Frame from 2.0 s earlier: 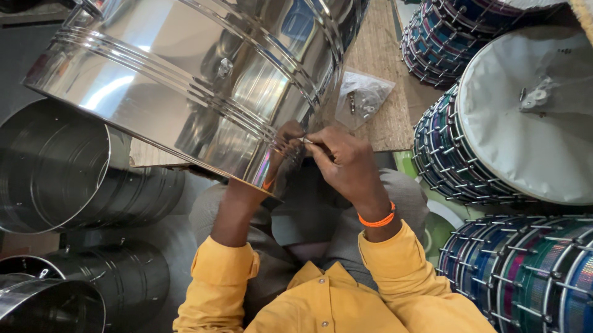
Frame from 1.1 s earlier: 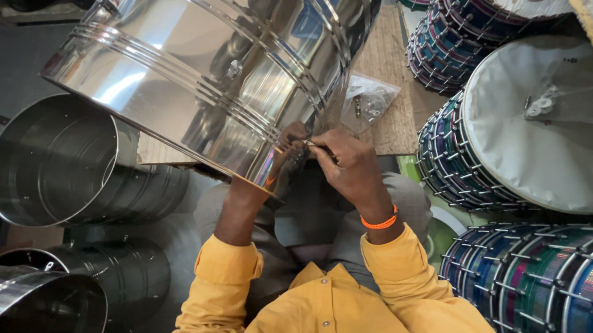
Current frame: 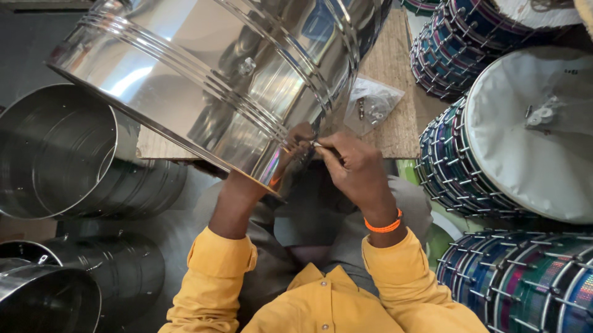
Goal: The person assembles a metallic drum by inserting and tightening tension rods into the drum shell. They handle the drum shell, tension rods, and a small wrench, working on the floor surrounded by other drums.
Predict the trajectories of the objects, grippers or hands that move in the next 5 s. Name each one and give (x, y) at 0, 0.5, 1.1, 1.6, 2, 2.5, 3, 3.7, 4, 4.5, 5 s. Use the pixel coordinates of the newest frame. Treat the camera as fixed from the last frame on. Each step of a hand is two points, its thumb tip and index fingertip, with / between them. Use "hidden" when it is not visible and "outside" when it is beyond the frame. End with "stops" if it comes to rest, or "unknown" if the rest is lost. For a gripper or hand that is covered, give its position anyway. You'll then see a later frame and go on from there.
shiny steel drum shell: (229, 76) (228, 75) (227, 73) (226, 75) (227, 75) (224, 79) (232, 82) (240, 74) (239, 77) (239, 86) (243, 104)
small metal eye bolt: (316, 144) (315, 144) (313, 142) (314, 141) (315, 140) (314, 140) (314, 141) (321, 143) stops
left hand: (295, 145)/(302, 130) (293, 151)/(298, 138) (289, 152)/(296, 137) (291, 152)/(298, 136) (294, 149)/(302, 129) (301, 144)/(308, 132) (303, 145)/(308, 131) (301, 138)/(319, 124) stops
right hand: (319, 150)/(322, 142) (319, 150)/(321, 141) (318, 148)/(319, 139) (318, 148)/(321, 139) (318, 146)/(320, 137) (318, 146)/(320, 138) (319, 147)/(319, 138) (325, 150)/(323, 137) (322, 139)/(322, 146) (327, 140)/(330, 144) (326, 143)/(328, 148)

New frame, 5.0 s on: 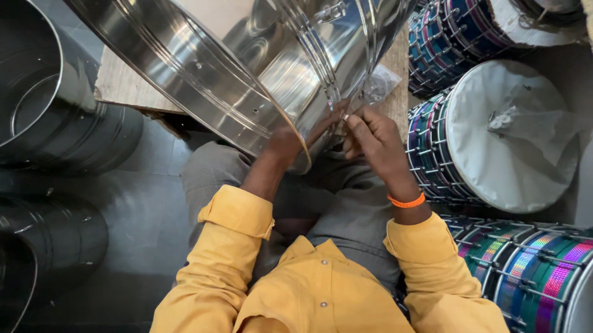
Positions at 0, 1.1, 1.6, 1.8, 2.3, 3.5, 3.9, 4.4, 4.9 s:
shiny steel drum shell: (255, 56) (257, 60) (256, 58) (255, 55) (225, 21) outside outside outside outside
small metal eye bolt: (346, 117) (346, 119) (345, 122) (344, 121) hidden outside outside outside outside
small metal eye bolt: hidden hidden hidden hidden hidden hidden hidden (409, 87) (360, 121)
left hand: (303, 110)/(329, 99) (328, 123)/(336, 104) (325, 122)/(333, 102) (325, 131)/(333, 106) (272, 110)/(265, 79) (329, 134)/(319, 91) (331, 141)/(319, 97) (362, 140)/(358, 104) (355, 132)/(357, 117)
right hand: (349, 121)/(347, 126) (345, 129)/(354, 114) (343, 127)/(354, 125) (344, 123)/(356, 124) (348, 95)/(348, 87) (372, 89)/(375, 75) (367, 95)/(367, 86) (423, 79)/(423, 79) (358, 132)/(358, 117)

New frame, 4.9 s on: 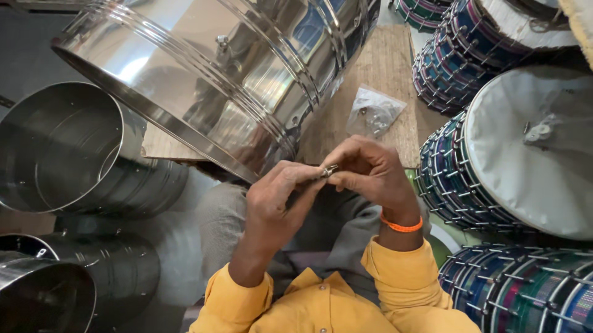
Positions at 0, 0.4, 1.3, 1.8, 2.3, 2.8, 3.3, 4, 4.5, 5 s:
shiny steel drum shell: (227, 65) (227, 65) (227, 65) (227, 65) (227, 65) (189, 77) (242, 84) (216, 90) stops
small metal eye bolt: (222, 42) (222, 42) hidden hidden hidden hidden (268, 85) (270, 90) stops
small metal eye bolt: (329, 170) (325, 166) (315, 172) (301, 181) (302, 173) (334, 142) (328, 162) stops
left hand: (322, 181)/(317, 169) (315, 178)/(310, 167) (303, 183)/(299, 173) (298, 188)/(295, 179) (240, 159)/(232, 145) (252, 141)/(247, 138) (310, 196)/(292, 197) (313, 181)/(314, 158) (314, 176)/(316, 163) (314, 173)/(311, 161)
right hand: (334, 179)/(332, 165) (327, 175)/(328, 162) (318, 181)/(316, 165) (308, 182)/(308, 175) (311, 169)/(310, 163) (338, 141)/(341, 128) (331, 158)/(333, 153) (331, 164)/(335, 154) (331, 172)/(338, 159) (329, 169)/(335, 153)

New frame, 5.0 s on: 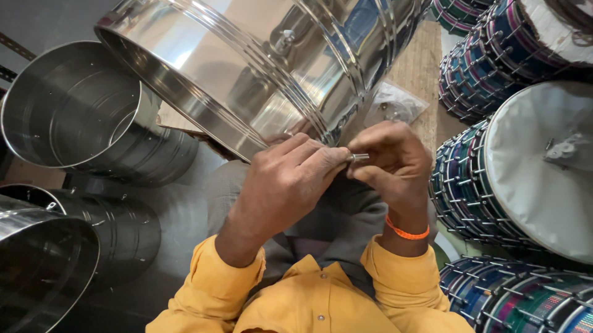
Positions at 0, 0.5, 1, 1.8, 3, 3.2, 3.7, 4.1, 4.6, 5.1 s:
shiny steel drum shell: (267, 63) (267, 63) (267, 63) (267, 63) (254, 66) (262, 67) (273, 71) (283, 46) (289, 45) (283, 56)
small metal eye bolt: (286, 38) (286, 38) hidden hidden hidden hidden (288, 30) (302, 39) (313, 44) (304, 45)
small metal eye bolt: (358, 157) (345, 161) (335, 164) (322, 164) (363, 124) (358, 121) (363, 119) (362, 124) stops
left hand: (342, 166)/(342, 153) (337, 169)/(337, 157) (329, 173)/(326, 159) (319, 170)/(316, 154) (288, 133)/(297, 114) (302, 131)/(297, 107) (320, 128)/(321, 113) (339, 135)/(349, 120) (352, 133)/(356, 124) (348, 133)/(347, 125)
right hand: (355, 164)/(365, 148) (349, 161)/(352, 151) (342, 166)/(347, 159) (333, 165)/(336, 157) (371, 126)/(367, 117) (366, 128)/(368, 118) (376, 126)/(379, 118) (370, 133)/(372, 122) stops

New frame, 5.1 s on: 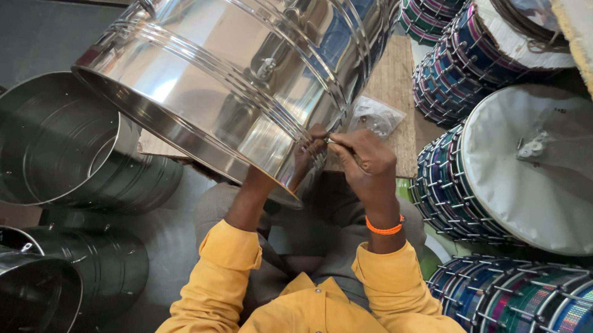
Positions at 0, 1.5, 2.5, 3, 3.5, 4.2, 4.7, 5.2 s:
small metal eye bolt: (267, 67) (259, 61) (260, 61) (261, 59) (259, 58) (257, 56) (252, 60) (253, 53)
left hand: (321, 144)/(320, 136) (314, 143)/(319, 129) (312, 151)/(320, 132) (313, 147)/(317, 127) (304, 152)/(312, 128) (308, 150)/(316, 132) (310, 147)/(316, 132) (303, 148)/(312, 131)

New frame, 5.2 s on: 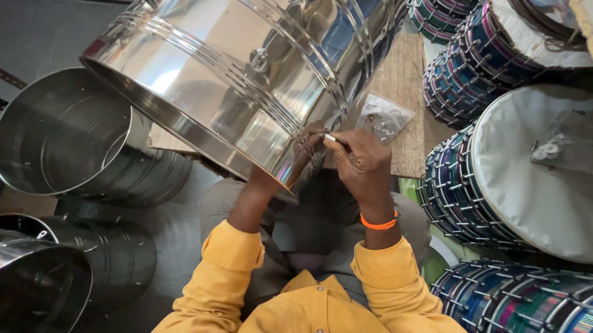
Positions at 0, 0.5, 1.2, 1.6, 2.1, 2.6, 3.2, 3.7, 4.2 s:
small metal eye bolt: (260, 58) (251, 56) (275, 71) (271, 64) (271, 63) (268, 62) (270, 65) (271, 62) (262, 61)
left hand: (308, 151)/(317, 134) (318, 135)/(323, 136) (324, 147)/(329, 143) (323, 142)/(325, 142) (325, 133)/(333, 134) (324, 138)/(324, 138) (321, 143)/(324, 137) (320, 134)/(329, 125) (322, 139)/(324, 134)
right hand: (328, 141)/(334, 137) (326, 141)/(330, 138) (335, 153)/(337, 139) (331, 146)/(337, 146) (334, 140)/(340, 151) (332, 141)/(337, 138) (331, 147)/(333, 137) (336, 135)/(340, 152) (328, 145)/(337, 137)

